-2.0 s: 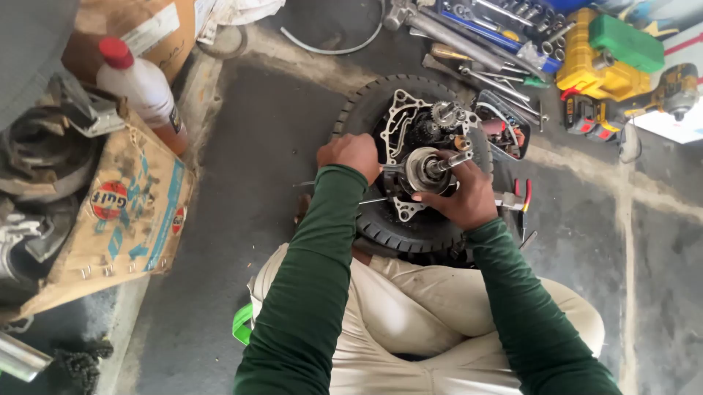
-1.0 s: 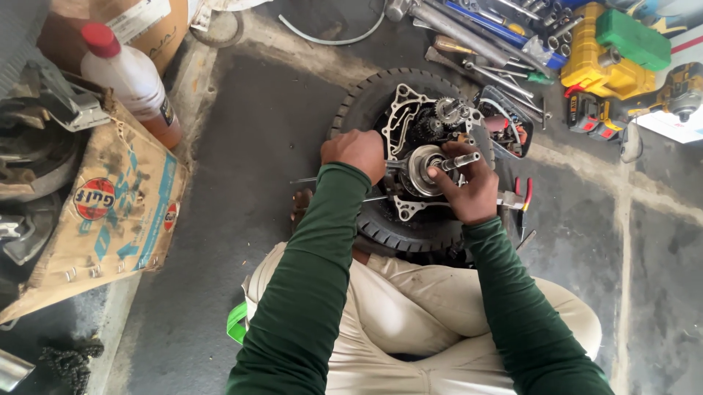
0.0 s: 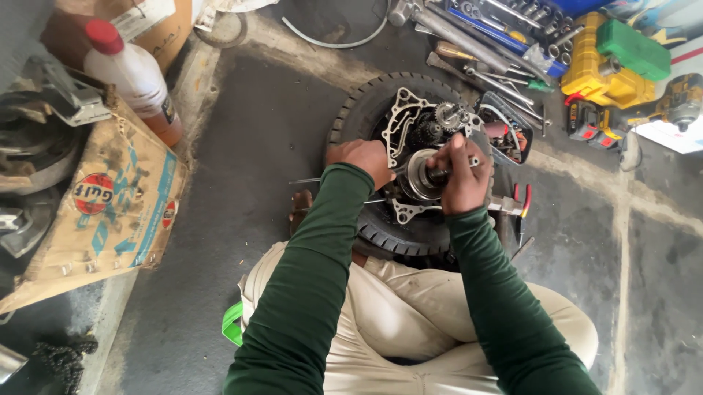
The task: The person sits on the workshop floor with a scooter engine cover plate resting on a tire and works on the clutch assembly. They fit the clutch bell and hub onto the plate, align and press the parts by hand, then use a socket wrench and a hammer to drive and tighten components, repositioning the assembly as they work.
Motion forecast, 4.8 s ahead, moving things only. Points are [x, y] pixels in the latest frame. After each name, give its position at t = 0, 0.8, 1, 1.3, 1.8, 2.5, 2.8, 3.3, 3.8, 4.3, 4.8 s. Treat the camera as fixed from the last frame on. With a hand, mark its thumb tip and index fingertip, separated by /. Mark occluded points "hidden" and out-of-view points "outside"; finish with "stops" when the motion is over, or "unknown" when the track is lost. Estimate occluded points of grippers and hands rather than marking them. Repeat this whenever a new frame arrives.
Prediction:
left hand: [392, 175]/[374, 168] [374, 174]/[366, 174] [379, 176]/[368, 175] [396, 177]/[371, 176] [397, 178]/[368, 183] [395, 175]/[366, 181] [397, 174]/[365, 185] [401, 183]/[372, 202] [401, 182]/[371, 201] [399, 186]/[369, 204] [397, 182]/[367, 187]
right hand: [458, 141]/[441, 157] [450, 152]/[448, 154] [454, 137]/[440, 166] [461, 134]/[445, 162] [455, 137]/[443, 168] [446, 151]/[436, 175] [450, 137]/[439, 163] [444, 140]/[440, 171] [451, 137]/[441, 169] [431, 148]/[430, 175] [436, 155]/[424, 153]

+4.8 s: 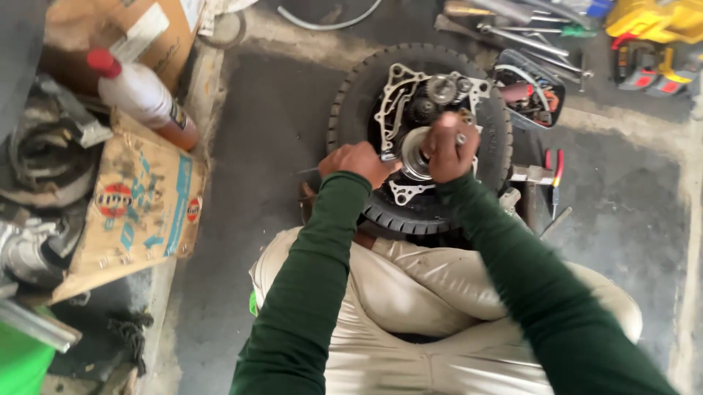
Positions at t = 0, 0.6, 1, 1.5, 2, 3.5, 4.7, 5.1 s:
steel crankshaft assembly with round hub and bearing: [423, 153] [432, 151] [436, 154] [442, 157] [435, 156] [424, 164] [438, 169] [441, 165]
left hand: [400, 165]/[370, 172] [408, 163]/[378, 185] [413, 170]/[383, 188] [415, 174]/[382, 191] [401, 176]/[376, 188] [410, 146]/[392, 148] [441, 195]/[412, 131] [428, 192]/[403, 130]
right hand: [429, 134]/[422, 131] [445, 115]/[433, 144] [438, 121]/[450, 147] [465, 122]/[460, 131] [453, 116]/[441, 146] [438, 202]/[443, 197] [483, 189]/[484, 182] [492, 186]/[490, 180]

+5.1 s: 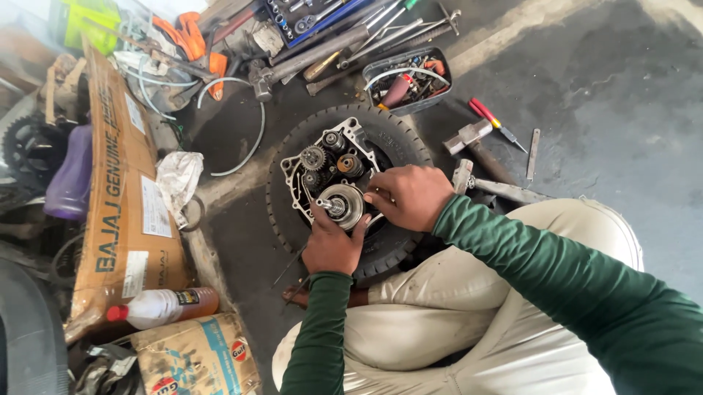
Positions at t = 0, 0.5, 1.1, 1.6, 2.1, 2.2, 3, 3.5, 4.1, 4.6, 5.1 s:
left hand: [368, 220]/[309, 202] [366, 221]/[309, 197] [368, 218]/[311, 203] [368, 219]/[307, 202] [363, 228]/[325, 193] [361, 230]/[325, 193] [363, 228]/[327, 196] [362, 227]/[327, 194] [360, 228]/[322, 212] [345, 222]/[326, 202] [344, 220]/[329, 200]
right hand: [372, 199]/[374, 192] [372, 203]/[369, 189] [357, 198]/[364, 189] [356, 199]/[363, 188] [363, 199]/[346, 186] [366, 195]/[352, 187] [367, 207]/[335, 176] [369, 189]/[359, 172] [356, 205]/[346, 186] [357, 217]/[344, 188] [356, 216]/[341, 189]

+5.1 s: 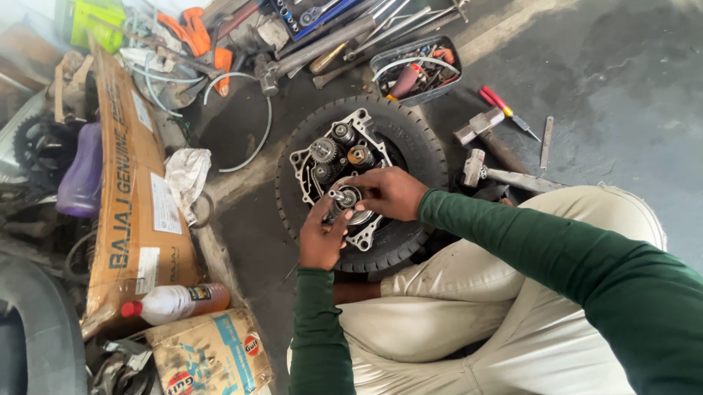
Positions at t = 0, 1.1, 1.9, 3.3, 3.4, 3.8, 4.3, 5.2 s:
steel crankshaft assembly with round hub and bearing: [350, 201] [349, 200] [353, 202] [351, 205] [350, 203] [355, 203] [352, 213] [341, 213]
left hand: [348, 213]/[333, 195] [349, 212]/[330, 194] [357, 214]/[335, 196] [355, 219]/[336, 198] [353, 218]/[336, 195] [361, 218]/[339, 197] [358, 225]/[339, 198] [362, 230]/[324, 202]
right hand: [360, 209]/[343, 183] [360, 209]/[341, 183] [367, 207]/[352, 181] [367, 208]/[357, 182] [367, 207]/[358, 181] [370, 199]/[365, 180] [366, 215]/[355, 189] [354, 227]/[340, 194]

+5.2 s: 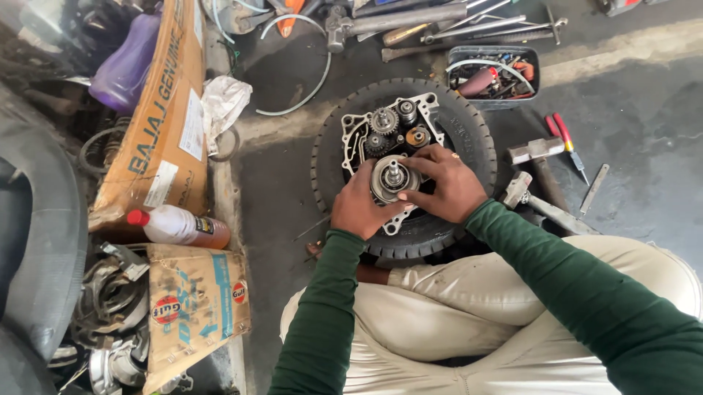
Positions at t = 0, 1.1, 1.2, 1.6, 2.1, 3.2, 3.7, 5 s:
left hand: [409, 205]/[378, 163] [409, 202]/[374, 161] [409, 202]/[375, 162] [410, 203]/[376, 161] [412, 193]/[377, 161] [415, 196]/[378, 159] [371, 186]/[371, 163] [401, 216]/[386, 159]
right hand: [404, 199]/[402, 161] [420, 185]/[408, 154] [417, 189]/[401, 157] [433, 186]/[412, 147] [423, 192]/[400, 139] [409, 173]/[398, 142] [431, 143]/[427, 143] [398, 197]/[420, 168]

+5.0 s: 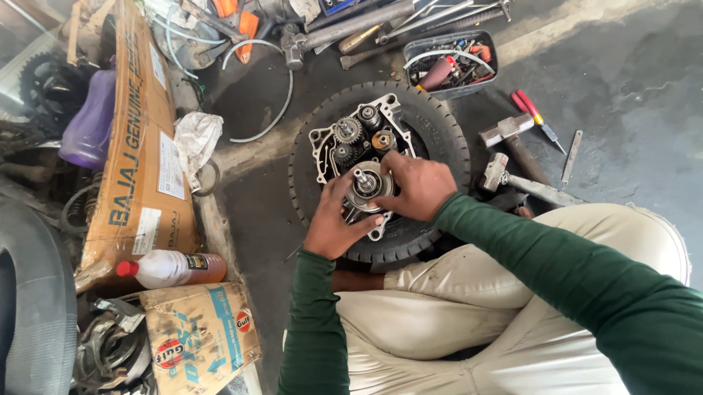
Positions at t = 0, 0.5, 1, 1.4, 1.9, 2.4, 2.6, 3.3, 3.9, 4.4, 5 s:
left hand: [380, 221]/[355, 169] [387, 201]/[340, 186] [350, 195]/[327, 189] [384, 203]/[338, 189] [375, 198]/[337, 186] [345, 189]/[336, 181] [350, 190]/[340, 179] [363, 201]/[338, 177] [367, 196]/[338, 177] [355, 186]/[344, 171] [372, 192]/[348, 166]
right hand: [373, 204]/[388, 172] [380, 180]/[373, 150] [395, 137]/[389, 142] [377, 169]/[364, 144] [379, 170]/[364, 147] [388, 150]/[380, 153] [385, 154]/[378, 154] [385, 148]/[398, 172] [386, 145]/[377, 162] [394, 150]/[400, 174] [385, 175]/[396, 179]

